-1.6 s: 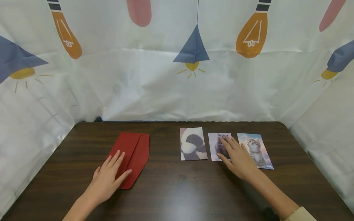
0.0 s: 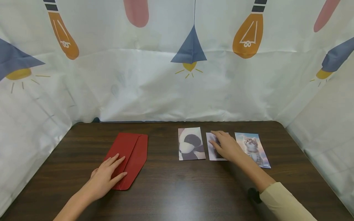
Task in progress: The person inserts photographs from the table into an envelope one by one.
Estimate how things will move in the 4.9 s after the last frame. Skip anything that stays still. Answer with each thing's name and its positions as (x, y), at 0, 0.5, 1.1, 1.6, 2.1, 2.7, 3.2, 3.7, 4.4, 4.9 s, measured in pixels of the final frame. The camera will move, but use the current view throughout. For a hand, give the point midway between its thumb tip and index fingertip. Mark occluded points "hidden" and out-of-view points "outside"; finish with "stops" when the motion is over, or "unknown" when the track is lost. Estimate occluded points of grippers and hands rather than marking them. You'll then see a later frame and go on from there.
left hand: (119, 168) (120, 169) (119, 165) (119, 163) (118, 162) (119, 162) (120, 164) (119, 163) (119, 161) (120, 159)
right hand: (206, 137) (203, 135) (199, 132) (196, 130) stops

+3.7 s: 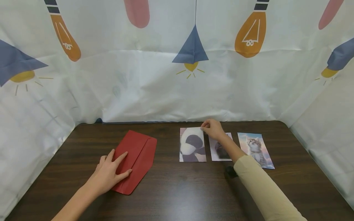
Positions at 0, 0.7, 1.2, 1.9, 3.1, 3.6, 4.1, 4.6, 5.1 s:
red envelope: (132, 160) (132, 158) (133, 156) (136, 154) (143, 147) (147, 146) (150, 146) (151, 145) (153, 145)
black and white plush photo: (192, 144) (192, 144) (193, 145) (192, 146) (187, 147) (185, 147) (182, 146) (179, 145) (176, 145)
left hand: (122, 164) (122, 162) (123, 160) (125, 157) (133, 152) (137, 150) (139, 150) (141, 150) unknown
right hand: (197, 128) (197, 128) (197, 128) (197, 128) (195, 129) (192, 128) (189, 127) (186, 127) (184, 127)

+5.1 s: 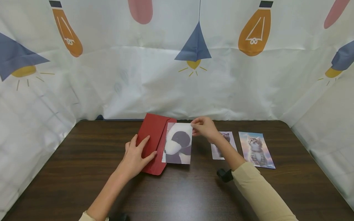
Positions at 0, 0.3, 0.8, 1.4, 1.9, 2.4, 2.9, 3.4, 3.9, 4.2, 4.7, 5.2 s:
black and white plush photo: (178, 143) (176, 143) (173, 143) (171, 144) (169, 143) (166, 144) (162, 143) (160, 143) (158, 142) (156, 142) (165, 145) (165, 145)
right hand: (185, 125) (184, 126) (182, 126) (179, 126) (178, 126) (175, 126) (173, 127) (170, 127) stops

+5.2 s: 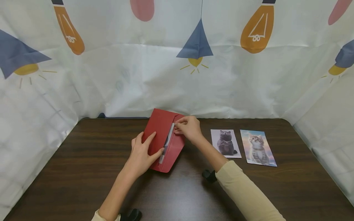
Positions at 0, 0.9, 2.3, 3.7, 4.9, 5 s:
right hand: (169, 124) (180, 121) (190, 122) (204, 119) (216, 122) (217, 122)

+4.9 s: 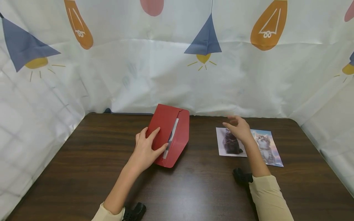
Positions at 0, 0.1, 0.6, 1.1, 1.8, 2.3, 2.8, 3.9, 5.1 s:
dark gray cat photo: (231, 142) (231, 142) (231, 142) (231, 142) (231, 142) (230, 142) (229, 142) (227, 141) (219, 136)
right hand: (222, 120) (223, 121) (227, 122) (233, 125) (233, 132) (234, 133) (233, 129) (235, 127) (231, 125)

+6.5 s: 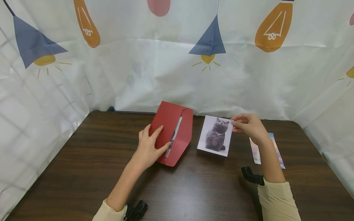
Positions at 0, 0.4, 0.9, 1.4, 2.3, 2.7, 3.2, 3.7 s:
black and white plush photo: hidden (174, 137) (175, 137) (176, 137) (176, 137) (176, 137) (177, 133) (179, 131)
dark gray cat photo: (215, 135) (213, 135) (208, 136) (202, 138) (195, 140) (191, 141) (188, 142) (184, 144)
right hand: (227, 122) (226, 122) (220, 122) (214, 123) (206, 126) (203, 126) (199, 127) (196, 129)

